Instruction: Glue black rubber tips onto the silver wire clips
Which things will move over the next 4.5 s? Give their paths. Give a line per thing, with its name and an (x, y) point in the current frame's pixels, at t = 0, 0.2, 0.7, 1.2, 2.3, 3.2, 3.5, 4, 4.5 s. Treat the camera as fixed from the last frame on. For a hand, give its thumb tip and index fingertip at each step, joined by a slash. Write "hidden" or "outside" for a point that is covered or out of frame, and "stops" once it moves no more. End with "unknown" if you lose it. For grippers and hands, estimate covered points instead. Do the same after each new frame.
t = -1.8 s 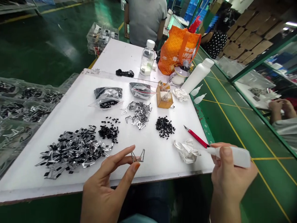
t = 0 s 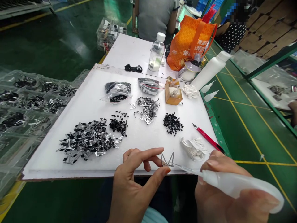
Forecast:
small glue squeeze bottle with long nozzle: (241, 187) (241, 187) (240, 186) (241, 187) (240, 187) (249, 185) stops
right hand: (271, 199)/(212, 170) (266, 195)/(211, 170) (266, 198)/(212, 170) (268, 198)/(212, 170) (267, 200)/(210, 169) (292, 209)/(224, 170) (272, 194)/(220, 168) (281, 200)/(220, 170) (291, 205)/(220, 170)

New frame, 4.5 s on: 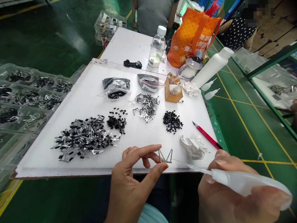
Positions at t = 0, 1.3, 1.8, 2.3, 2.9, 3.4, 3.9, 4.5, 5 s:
small glue squeeze bottle with long nozzle: (249, 185) (219, 156) (129, 129) (162, 138) (183, 153) (186, 153) (189, 154) (196, 152) (195, 153)
silver wire clip: (165, 157) (159, 158) (132, 178) (125, 160) (142, 152) (144, 151) (148, 152) stops
black rubber tip: hidden hidden hidden (152, 135) (174, 153) (176, 153) (179, 151) (183, 152) (187, 152)
left hand: (163, 160)/(162, 149) (159, 162)/(157, 150) (128, 180)/(128, 167) (125, 159)/(124, 147) (141, 153)/(142, 141) (142, 150)/(145, 141) (148, 152)/(149, 148) stops
right hand: (295, 207)/(221, 169) (222, 147)/(204, 140) (124, 138)/(128, 137) (148, 132)/(147, 130) (175, 150)/(174, 150) (179, 149)/(173, 150) (180, 147)/(176, 147) (189, 149)/(186, 149) (188, 153)/(188, 150)

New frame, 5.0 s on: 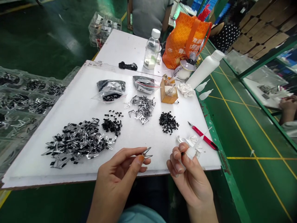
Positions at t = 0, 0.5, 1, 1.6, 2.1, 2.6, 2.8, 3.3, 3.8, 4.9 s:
small glue squeeze bottle with long nozzle: (190, 154) (187, 155) (181, 161) (179, 161) (178, 163) (179, 163) (180, 163) (184, 150) (184, 85) (191, 138)
silver wire clip: (146, 154) (149, 155) (152, 157) (154, 157) (159, 158) (160, 160) (160, 161) (154, 160) (139, 164) (142, 154)
black rubber tip: (182, 154) (177, 152) (168, 157) (165, 158) (158, 161) (159, 162) (159, 162) (152, 159) (137, 157) (140, 150)
thin metal needle tool: hidden hidden hidden hidden hidden hidden hidden hidden (164, 87) (160, 139)
left hand: (144, 156)/(146, 152) (148, 157)/(150, 155) (151, 159)/(155, 158) (153, 160)/(156, 159) (156, 164)/(161, 161) (158, 165)/(162, 162) (156, 165)/(161, 163) (156, 158)/(154, 158) (137, 156)/(137, 158) (144, 148)/(142, 152)
right hand: (183, 154)/(183, 151) (178, 152)/(179, 150) (168, 156)/(171, 156) (164, 156)/(166, 157) (157, 162)/(161, 162) (158, 160)/(160, 163) (158, 160)/(162, 162) (175, 146)/(175, 138) (169, 87)/(171, 86) (181, 123)/(174, 132)

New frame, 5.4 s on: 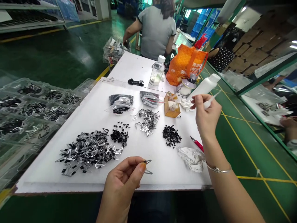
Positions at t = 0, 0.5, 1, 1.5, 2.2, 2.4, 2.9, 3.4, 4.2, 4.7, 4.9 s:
small glue squeeze bottle with long nozzle: (207, 104) (178, 166) (187, 179) (187, 177) (180, 147) (180, 147) (195, 150) (193, 171) (186, 175) (184, 179) (185, 182)
silver wire clip: (147, 167) (153, 167) (168, 181) (167, 178) (159, 173) (160, 174) (160, 173) (153, 162) (156, 163) (159, 167) (161, 169)
black rubber tip: (145, 162) (150, 166) (167, 183) (167, 179) (153, 165) (155, 167) (155, 166) (148, 158) (151, 161) (156, 167) (159, 169)
black rubber tip: hidden hidden hidden hidden hidden hidden (178, 144) (184, 165) (176, 168) (169, 172) (169, 175)
left hand: (147, 159)/(143, 163) (148, 165)/(151, 168) (160, 179)/(171, 179) unknown
right hand: (198, 92)/(193, 99) (162, 162)/(155, 157) (170, 177)/(170, 177) (170, 172)/(167, 175) (171, 146)/(172, 149) (172, 145)/(172, 148) (179, 143)/(181, 144) (186, 163)/(183, 161) (176, 167)/(174, 165) (168, 173)/(173, 173) (166, 175)/(170, 174)

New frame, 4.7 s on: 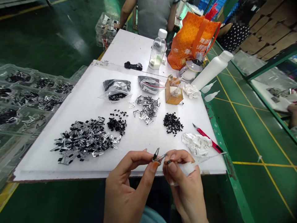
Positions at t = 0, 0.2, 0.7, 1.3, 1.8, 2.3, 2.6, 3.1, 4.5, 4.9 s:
small glue squeeze bottle with long nozzle: (186, 169) (187, 172) (188, 173) (189, 171) (188, 170) (188, 168) (187, 163) (192, 156) (215, 165) (218, 160)
silver wire clip: (158, 157) (160, 158) (163, 161) (165, 161) (165, 162) (163, 160) (162, 160) (157, 159) (143, 160) (144, 160)
black rubber tip: (155, 157) (157, 159) (160, 163) (162, 164) (162, 166) (160, 162) (159, 160) (151, 160) (134, 162) (135, 162)
black rubber tip: (169, 162) (169, 164) (166, 164) (167, 163) (167, 162) (166, 161) (167, 162) (158, 161) (147, 161) (148, 161)
thin metal needle tool: hidden hidden hidden hidden hidden hidden hidden hidden (186, 151) (190, 145)
left hand: (155, 159)/(151, 161) (153, 161)/(155, 163) (157, 161)/(159, 166) (156, 162)/(162, 167) (151, 167)/(162, 168) (154, 164)/(160, 165) (158, 161)/(160, 160) (157, 160)/(158, 161) (151, 159)/(149, 161) (151, 159)/(149, 161)
right hand: (168, 163)/(173, 163) (166, 165)/(170, 164) (165, 165)/(169, 165) (167, 163)/(172, 163) (166, 161)/(174, 154) (172, 159)/(172, 149) (170, 155)/(167, 160) (183, 140)/(173, 140) (217, 142)/(206, 144) (225, 132)/(211, 134)

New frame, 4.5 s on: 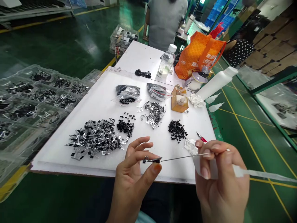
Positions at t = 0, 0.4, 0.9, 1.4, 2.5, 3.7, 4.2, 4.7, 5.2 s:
small glue squeeze bottle with long nozzle: (220, 170) (223, 166) (208, 97) (197, 168) (192, 169) (199, 171) (212, 172) (230, 177) (234, 181)
silver wire clip: (152, 160) (153, 160) (151, 160) (166, 168) (173, 163) hidden hidden hidden hidden
black rubber tip: (145, 161) (145, 162) (144, 161) (161, 171) (167, 158) hidden hidden hidden hidden
black rubber tip: (156, 161) (157, 162) (155, 161) (168, 168) (179, 166) hidden hidden hidden hidden
thin metal needle tool: (193, 155) (196, 151) (188, 95) hidden hidden hidden hidden hidden hidden
silver wire clip: hidden hidden hidden hidden hidden hidden (144, 116) (145, 115) (159, 140)
left hand: (160, 160)/(158, 161) (160, 160)/(157, 162) (157, 158)/(155, 162) (161, 166)/(168, 167) (172, 163)/(171, 175) (65, 128)/(69, 123) (132, 113)/(142, 116) (143, 114)/(143, 118) (161, 139)/(154, 136)
right hand: (222, 149)/(212, 150) (229, 140)/(217, 142) (197, 90)/(195, 89) (177, 165)/(174, 164) (182, 161)/(179, 169) (197, 152)/(192, 157) (227, 153)/(208, 148) (232, 168)/(226, 155) (218, 169)/(214, 165)

